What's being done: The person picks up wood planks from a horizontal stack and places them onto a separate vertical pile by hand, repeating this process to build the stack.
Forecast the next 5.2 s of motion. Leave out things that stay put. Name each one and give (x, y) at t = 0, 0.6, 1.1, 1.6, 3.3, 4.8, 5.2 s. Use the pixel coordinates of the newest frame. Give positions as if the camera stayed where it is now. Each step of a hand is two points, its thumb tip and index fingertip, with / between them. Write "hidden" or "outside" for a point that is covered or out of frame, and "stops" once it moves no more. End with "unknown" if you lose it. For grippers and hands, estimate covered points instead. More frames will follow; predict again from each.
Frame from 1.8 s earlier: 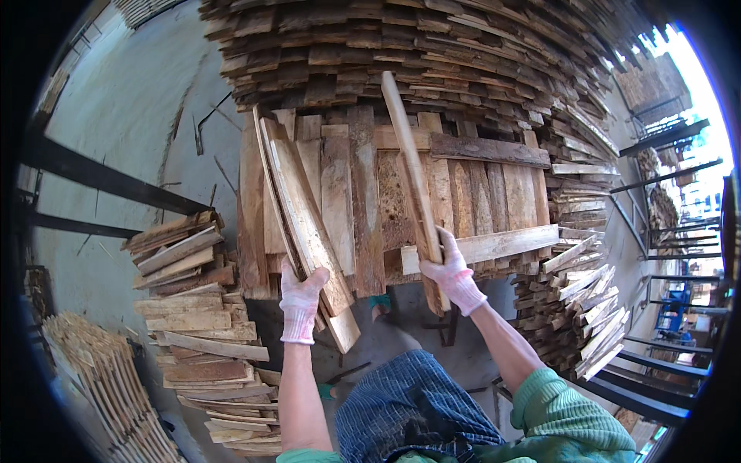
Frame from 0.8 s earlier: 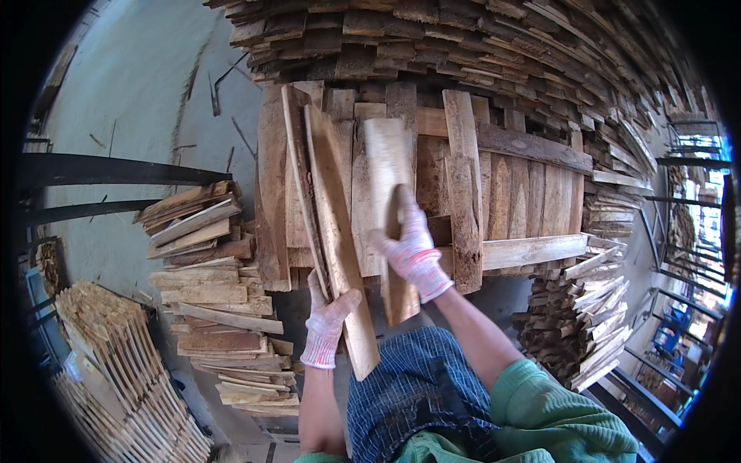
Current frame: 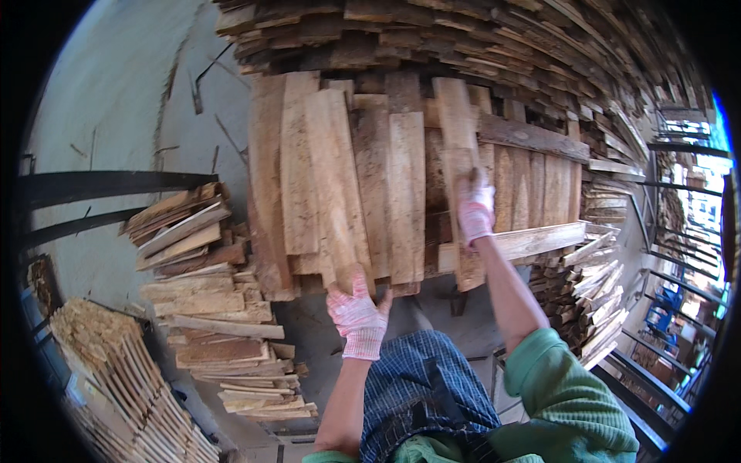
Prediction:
pair of tan wood planks: (461, 179) (471, 216) (465, 178) hidden hidden hidden hidden
bundle of brown and pale planks: hidden hidden hidden hidden (275, 377) (367, 195) (365, 204)
long pale plank: hidden hidden hidden hidden hidden (512, 193) (492, 184)
left hand: (381, 294)/(353, 265) (480, 329)/(452, 280) (273, 221)/(254, 223) (294, 307)/(272, 301) (291, 403)/(296, 387) (395, 256)/(338, 228) (393, 252)/(332, 228)
right hand: (461, 178)/(480, 166) (473, 194)/(450, 190) (449, 171)/(469, 144) (407, 252)/(391, 229) (307, 379)/(314, 378) (505, 203)/(527, 185) (476, 175)/(489, 155)

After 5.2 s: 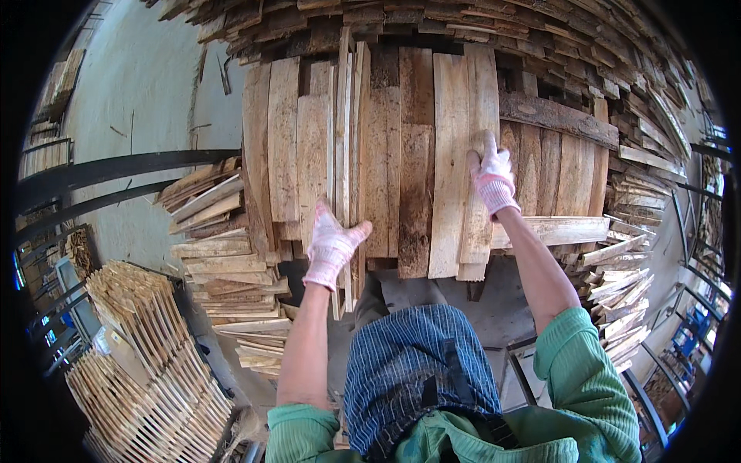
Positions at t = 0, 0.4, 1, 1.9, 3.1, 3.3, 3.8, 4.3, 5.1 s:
bundle of brown and pale planks: (346, 179) (394, 206) (324, 290) (362, 286) (350, 213) (347, 214) hidden hidden hidden
long pale plank: (480, 162) (466, 168) (466, 168) (466, 168) (466, 168) hidden hidden hidden hidden
brown flat planks: hidden hidden (290, 91) (308, 77) (361, 65) stops
left hand: (370, 227)/(317, 201) (366, 215)/(360, 204) (319, 292)/(323, 275) (342, 282)/(352, 275) (334, 327)/(333, 319) (314, 322)/(314, 319) (231, 240)/(237, 242) (206, 205)/(217, 231) (215, 222)/(220, 230)
right hand: (473, 153)/(488, 132) (377, 213)/(409, 177) (346, 128)/(327, 81) (359, 97)/(324, 77) (419, 244)/(393, 217) (391, 255)/(367, 222) (216, 219)/(210, 203) (210, 196)/(200, 171) (200, 217)/(199, 200)

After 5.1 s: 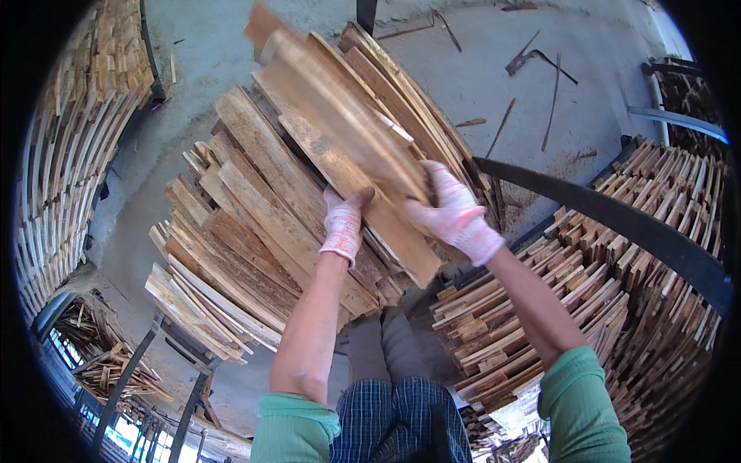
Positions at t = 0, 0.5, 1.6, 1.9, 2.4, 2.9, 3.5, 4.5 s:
bundle of mixed wood planks: (347, 168) (347, 160) (359, 286) (410, 366) (371, 384) (388, 410) (555, 401) (549, 381)
long plank with dark end: hidden hidden hidden hidden hidden hidden (542, 460) (544, 407)
orange-tinted planks: (336, 104) (320, 116) (320, 243) (371, 330) (314, 340) (363, 389) (582, 399) (575, 380)
left hand: (369, 191)/(340, 182) (370, 189)/(349, 178) (321, 304)/(369, 270) (358, 401)/(423, 355) (332, 371)/(376, 353) (365, 436)/(383, 393) (542, 412)/(560, 392) (529, 409)/(541, 390)
right hand: (405, 202)/(419, 163) (343, 168)/(380, 122) (368, 270)/(395, 241) (423, 337)/(457, 287) (381, 391)/(398, 368) (414, 446)/(425, 391) outside/(541, 449) (528, 410)/(539, 403)

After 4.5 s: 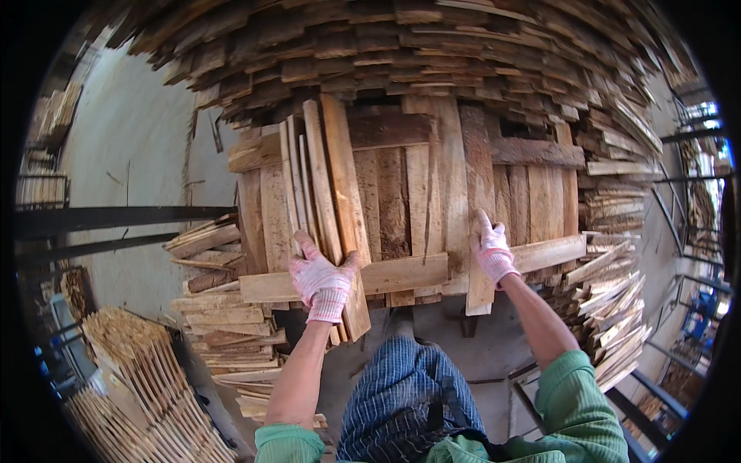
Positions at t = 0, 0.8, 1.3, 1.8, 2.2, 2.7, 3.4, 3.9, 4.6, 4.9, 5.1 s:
bundle of mixed wood planks: (324, 220) (321, 227) (343, 232) (360, 223) (302, 216) (306, 215) (544, 209) (517, 216) hidden hidden hidden
orange-tinted planks: (345, 179) (347, 192) (417, 220) (509, 210) (508, 207) (508, 207) (508, 207) (508, 207) hidden hidden hidden
grey-tan wood planks: hidden hidden hidden hidden (362, 229) (412, 224) (496, 214) (532, 210) hidden hidden hidden
thin wood splinter: (430, 191) (430, 191) (430, 191) (430, 191) (430, 191) (430, 191) (430, 191) (429, 200) (427, 217) (302, 382) hidden
left hand: (361, 254)/(299, 240) (319, 253)/(295, 241) (345, 241)/(309, 218) (373, 232)/(330, 203) (324, 236)/(291, 210) (317, 231)/(285, 204) (560, 242)/(535, 213) (519, 273)/(505, 248) (399, 272)/(395, 264) (318, 396)/(316, 394) (316, 398)/(308, 394)
right hand: (476, 233)/(484, 209) (325, 208)/(362, 177) (413, 246)/(431, 209) (506, 223)/(521, 203) (423, 233)/(440, 195) (419, 247)/(434, 200) (536, 207)/(528, 194) (545, 207)/(547, 201) (456, 318)/(448, 302) (328, 378)/(324, 365) (253, 342)/(250, 329)

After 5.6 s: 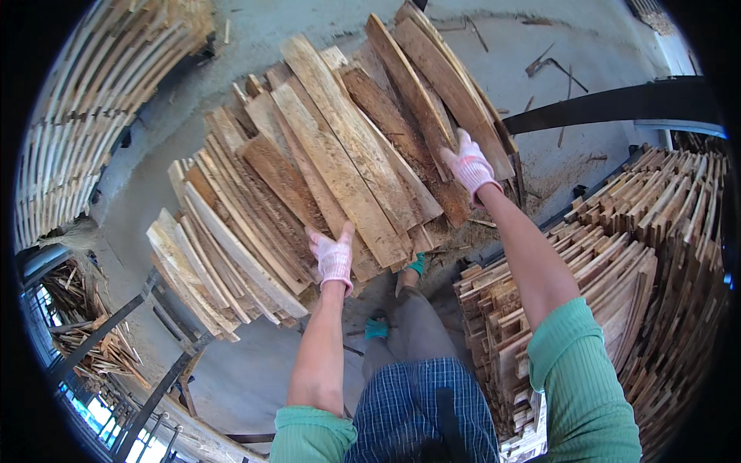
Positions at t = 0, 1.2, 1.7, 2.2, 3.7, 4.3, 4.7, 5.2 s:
bundle of long pale planks: (342, 168) (344, 181) (329, 217) (323, 296) (575, 374) (565, 346) (561, 333) (557, 346)
rough brown planks: (413, 95) (406, 145) (389, 195) (402, 278) (557, 459) (557, 417) (551, 443) (552, 436)
left hand: (353, 225)/(306, 230) (369, 214)/(357, 211) (321, 266)/(331, 260) (310, 343)/(329, 332) (548, 407)/(566, 382) (546, 394)/(561, 373) (539, 391)/(553, 369) (537, 402)/(547, 382)
right hand: (448, 152)/(466, 134) (407, 207)/(432, 193) (386, 267)/(383, 256) (390, 334)/(381, 324) outside (503, 453)/(504, 449) outside/(513, 462) (556, 427)/(563, 426)

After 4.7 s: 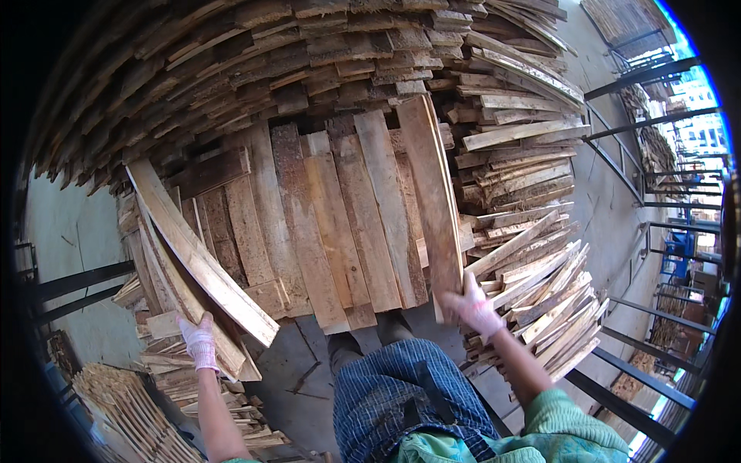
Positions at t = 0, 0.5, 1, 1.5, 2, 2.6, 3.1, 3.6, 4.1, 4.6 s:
bundle of long pale planks: (199, 266) (198, 276) (207, 271) (186, 296) (199, 253) (258, 241) (243, 255) (195, 266) (149, 286) (153, 272)
rough brown planks: (435, 203) (420, 202) (406, 196) stops
light tan plank: hidden hidden hidden hidden (438, 261) (435, 187) (382, 215) (308, 254) (213, 270) (291, 216)
left hand: (208, 312)/(179, 312) (212, 318)/(181, 321) (219, 314)/(197, 308) (229, 360)/(205, 335) (230, 267)/(192, 261) (302, 297)/(267, 281) (279, 290)/(253, 271) (216, 272)/(181, 253) (162, 285)/(129, 270) (169, 285)/(140, 261)
right hand: (446, 296)/(459, 275) (421, 182)/(437, 161) (310, 216)/(312, 192) (185, 324)/(202, 273) (421, 280)/(455, 235) (435, 204)/(447, 188) (376, 216)/(384, 191) (299, 261)/(316, 218) (209, 301)/(208, 258) (324, 237)/(295, 223)

